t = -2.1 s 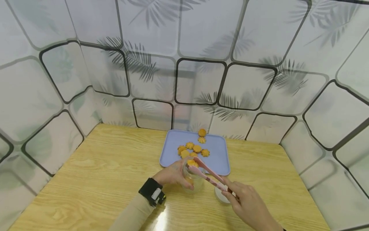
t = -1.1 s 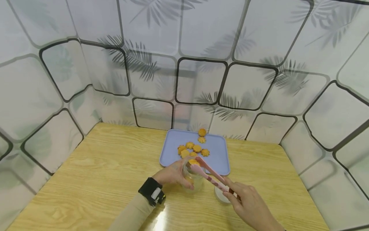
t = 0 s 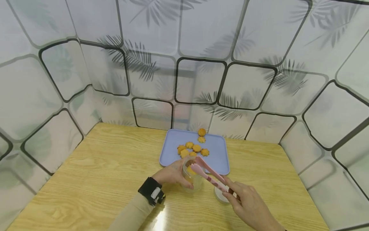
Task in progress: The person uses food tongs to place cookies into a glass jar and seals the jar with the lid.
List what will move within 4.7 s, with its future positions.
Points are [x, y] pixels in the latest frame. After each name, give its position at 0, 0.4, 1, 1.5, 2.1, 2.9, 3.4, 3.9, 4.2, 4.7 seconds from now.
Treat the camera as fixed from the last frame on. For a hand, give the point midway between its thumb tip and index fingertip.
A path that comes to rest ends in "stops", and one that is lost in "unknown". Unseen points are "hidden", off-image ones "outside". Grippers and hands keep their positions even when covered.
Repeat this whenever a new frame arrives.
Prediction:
pink food tongs: [212, 175] [212, 175] [219, 161] [221, 153] [216, 159] [214, 159] [214, 160] stops
right hand: [222, 184] [222, 183] [228, 171] [228, 161] [222, 164] [221, 164] [221, 164] [222, 165] stops

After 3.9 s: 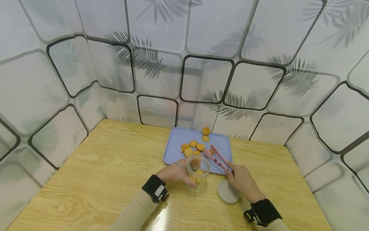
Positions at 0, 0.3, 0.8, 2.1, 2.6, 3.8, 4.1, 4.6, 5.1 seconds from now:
right hand: [226, 165] [228, 166] [229, 167] [228, 168] [228, 168] [229, 169] [228, 171] [231, 171] [232, 172]

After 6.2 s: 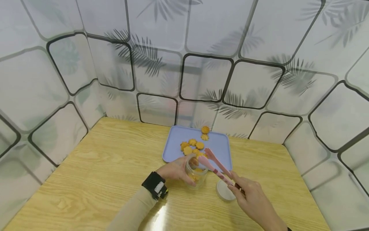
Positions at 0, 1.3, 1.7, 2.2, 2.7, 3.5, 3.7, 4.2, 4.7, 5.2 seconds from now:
pink food tongs: [217, 168] [215, 173] [215, 173] [220, 158] [212, 163] [213, 166] [218, 166] [210, 166] stops
golden flower-shaped cookie: [201, 156] [198, 160] [194, 165] hidden hidden hidden hidden hidden hidden hidden
right hand: [229, 178] [226, 183] [226, 183] [228, 169] [219, 170] [220, 173] [224, 174] [216, 173] [218, 173] [220, 175]

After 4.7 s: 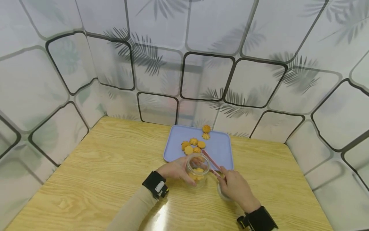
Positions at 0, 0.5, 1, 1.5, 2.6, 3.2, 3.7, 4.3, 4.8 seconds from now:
pink food tongs: [212, 166] [214, 165] [217, 163] [220, 163] [222, 160] [221, 161] [219, 167] [215, 171] [215, 171]
golden flower-shaped cookie: hidden hidden [209, 156] [210, 154] [213, 150] [212, 149] [206, 155] [201, 159] [201, 159]
right hand: [219, 173] [222, 174] [225, 174] [227, 172] [232, 171] [233, 174] [230, 178] [226, 181] [225, 181]

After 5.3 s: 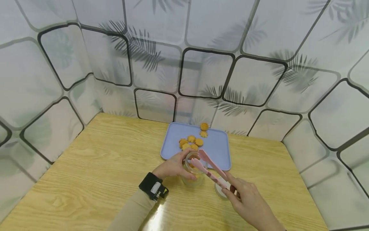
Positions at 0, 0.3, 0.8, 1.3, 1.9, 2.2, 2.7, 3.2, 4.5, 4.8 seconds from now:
pink food tongs: [213, 169] [219, 156] [212, 155] [205, 156] [205, 157] [208, 157] [197, 154] [196, 155] [202, 155] [208, 154]
golden flower-shaped cookie: [186, 147] [186, 147] [186, 147] [186, 147] [186, 147] [186, 147] [186, 147] [186, 147] [190, 145] [196, 143]
right hand: [223, 180] [228, 168] [218, 163] [212, 163] [213, 162] [215, 164] [207, 161] [204, 162] [209, 162] [214, 161]

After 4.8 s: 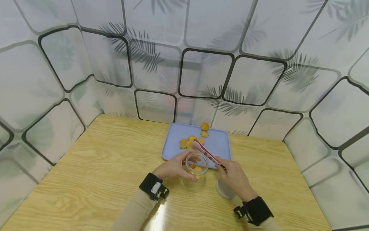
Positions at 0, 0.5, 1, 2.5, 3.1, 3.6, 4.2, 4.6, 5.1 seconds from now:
pink food tongs: [208, 154] [212, 153] [218, 156] [218, 170] [218, 157] [206, 149] [198, 147] [197, 147] [196, 151]
golden flower-shaped cookie: [196, 142] [199, 141] [203, 141] [193, 165] hidden hidden hidden hidden hidden
right hand: [214, 161] [220, 161] [226, 164] [228, 181] [227, 169] [216, 156] [207, 153] [206, 154] [207, 156]

